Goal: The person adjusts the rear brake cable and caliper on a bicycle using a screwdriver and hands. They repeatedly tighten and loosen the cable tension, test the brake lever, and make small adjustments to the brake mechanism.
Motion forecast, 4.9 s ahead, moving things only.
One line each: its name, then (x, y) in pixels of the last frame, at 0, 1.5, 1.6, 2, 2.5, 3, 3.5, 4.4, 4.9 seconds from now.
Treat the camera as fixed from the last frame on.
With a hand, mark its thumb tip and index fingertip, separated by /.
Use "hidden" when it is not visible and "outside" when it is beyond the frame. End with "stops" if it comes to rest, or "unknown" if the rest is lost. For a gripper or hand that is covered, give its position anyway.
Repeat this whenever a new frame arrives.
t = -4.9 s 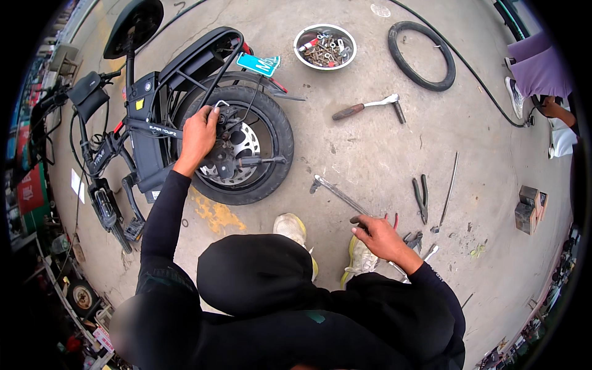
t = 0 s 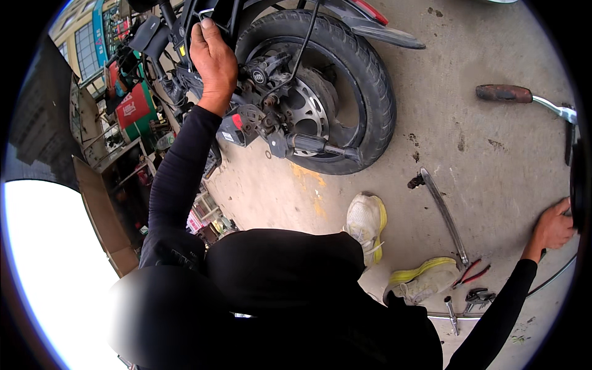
silver L-shaped hex key: (204, 15) (183, 29) (188, 30) (221, 17) outside (257, 93) (276, 143) (256, 123) (243, 111)
left hand: (206, 19)/(218, 33) (188, 34)/(204, 44) (191, 35)/(206, 44) (217, 24)/(224, 37) (237, 6)/(243, 10) (262, 106)/(261, 101) (275, 152)/(263, 146) (219, 98)/(218, 91) (258, 108)/(253, 94)

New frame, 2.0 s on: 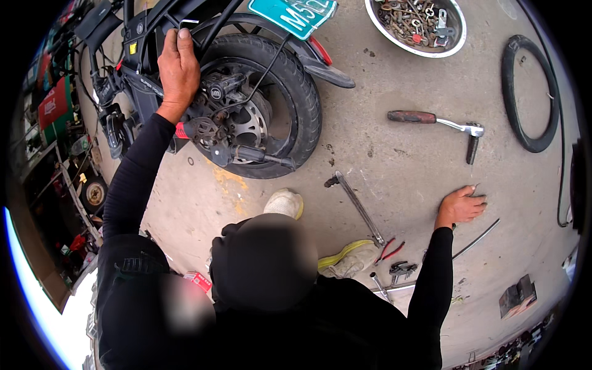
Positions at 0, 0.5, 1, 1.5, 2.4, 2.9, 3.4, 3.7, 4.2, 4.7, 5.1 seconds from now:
silver L-shaped hex key: (187, 23) (212, 6) (214, 107) (226, 152) (214, 135) (207, 123) (210, 155) (193, 174) (191, 166) (190, 157) (185, 148)
left hand: (183, 30)/(182, 43) (208, 17)/(209, 21) (217, 119)/(214, 113) (222, 160)/(213, 155) (180, 108)/(177, 100) (214, 120)/(210, 107) (223, 149)/(207, 133) (213, 146)/(197, 124) (204, 137)/(194, 117) (204, 133)/(197, 114) (205, 132)/(195, 115)
right hand: (473, 183)/(486, 195) (444, 210)/(456, 203) (277, 265)/(290, 266) (265, 229)/(282, 222) (153, 108)/(150, 93) (180, 120)/(170, 106) (224, 183)/(198, 172) (201, 176)/(184, 161) (189, 165)/(179, 150) (190, 159)/(174, 132) (184, 155)/(178, 129)

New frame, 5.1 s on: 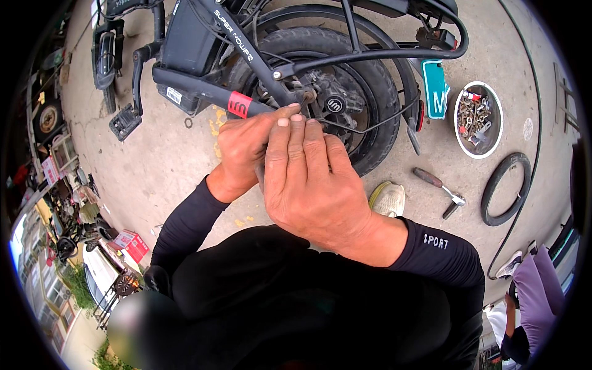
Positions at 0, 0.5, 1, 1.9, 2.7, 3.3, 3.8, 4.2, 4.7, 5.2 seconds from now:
silver L-shaped hex key: (277, 145) (276, 129) (275, 112) (266, 91) (342, 149) (334, 148) (334, 150) (338, 145) (332, 105) (299, 98)
left hand: (294, 130)/(295, 108) (291, 128)/(293, 111) (301, 114)/(298, 104) (302, 101)/(306, 84) (308, 123)/(321, 108) (307, 125)/(320, 115) (308, 132)/(317, 119) (310, 130)/(317, 118) (323, 138)/(299, 132) (302, 116)/(299, 111)
right hand: (281, 156)/(292, 125) (310, 163)/(293, 131) (295, 135)/(305, 117) (363, 111)/(364, 90) (361, 172)/(362, 160) (353, 171)/(361, 173) (350, 172)/(359, 172) (370, 170)/(364, 157) (362, 91)/(358, 82) (309, 82)/(309, 73)

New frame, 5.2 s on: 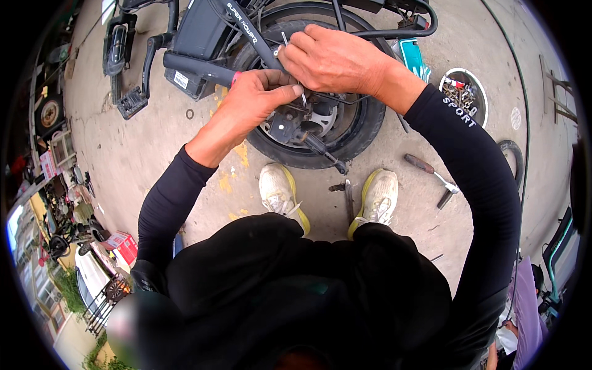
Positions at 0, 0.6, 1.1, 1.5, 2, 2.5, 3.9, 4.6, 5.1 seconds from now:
silver L-shaped hex key: (296, 74) (295, 86) (292, 87) (290, 84) (294, 95) (265, 104) (270, 123) (280, 118) (287, 115)
left hand: (299, 87)/(296, 88) (286, 95)/(301, 76) (290, 95)/(289, 73) (285, 93)/(287, 78) (288, 106)/(281, 99) (277, 103)/(271, 110) (272, 122)/(260, 112) (267, 149)/(269, 113) (295, 111)/(273, 117)
right hand: (305, 62)/(305, 54) (306, 91)/(306, 84) (306, 92)/(297, 78) (305, 100)/(295, 88) (316, 91)/(305, 79) (287, 127)/(286, 109) (290, 122)/(292, 114) (296, 119)/(296, 109) (300, 116)/(296, 103)

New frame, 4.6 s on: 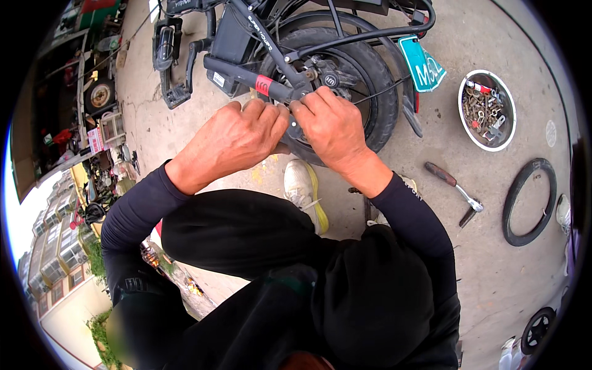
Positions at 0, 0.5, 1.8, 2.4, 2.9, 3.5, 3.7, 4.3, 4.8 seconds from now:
left hand: (275, 144)/(275, 112) (295, 110)/(280, 116) (267, 118)/(287, 101) (267, 127)/(297, 110) (280, 113)/(274, 109) (270, 103)/(272, 102) (291, 125)/(306, 103) (302, 121)/(304, 108) (306, 117)/(312, 108)
right hand: (301, 118)/(301, 110) (306, 116)/(302, 104) (308, 115)/(304, 104) (304, 115)/(301, 104) (301, 118)/(304, 107) (306, 115)/(302, 104) (306, 115)/(303, 106) (348, 95)/(343, 82) (335, 106)/(325, 89)

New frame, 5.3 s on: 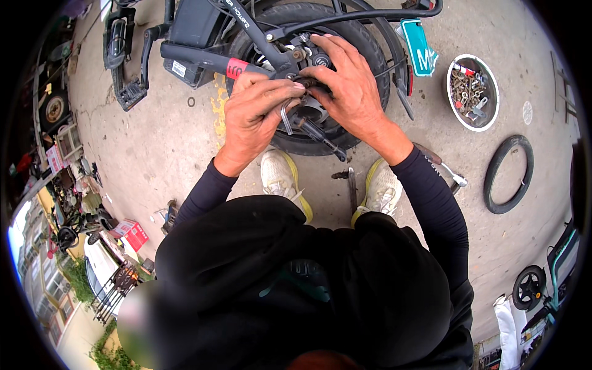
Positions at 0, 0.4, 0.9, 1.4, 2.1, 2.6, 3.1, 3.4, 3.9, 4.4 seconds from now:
silver L-shaped hex key: (285, 116) (291, 101) (267, 94) (269, 98) (281, 103) (278, 107) (279, 95) (271, 106) (245, 91) (206, 87)
small rusty bolt: hidden hidden hidden hidden hidden hidden hidden hidden (304, 84) (354, 63)
left hand: (291, 101)/(301, 86) (293, 102)/(295, 85) (296, 101)/(302, 84) (299, 96)/(297, 84) (301, 97)/(298, 79) (299, 94)/(289, 85) (290, 96)/(293, 85) (292, 89)/(287, 82) (277, 87)/(271, 79) (215, 86)/(216, 81)
right hand: (316, 89)/(309, 72) (313, 89)/(310, 75) (314, 88)/(310, 72) (314, 90)/(309, 75) (313, 89)/(310, 74) (313, 88)/(307, 72) (314, 88)/(309, 72) (313, 89)/(308, 73) (313, 89)/(313, 76) (344, 73)/(346, 62)

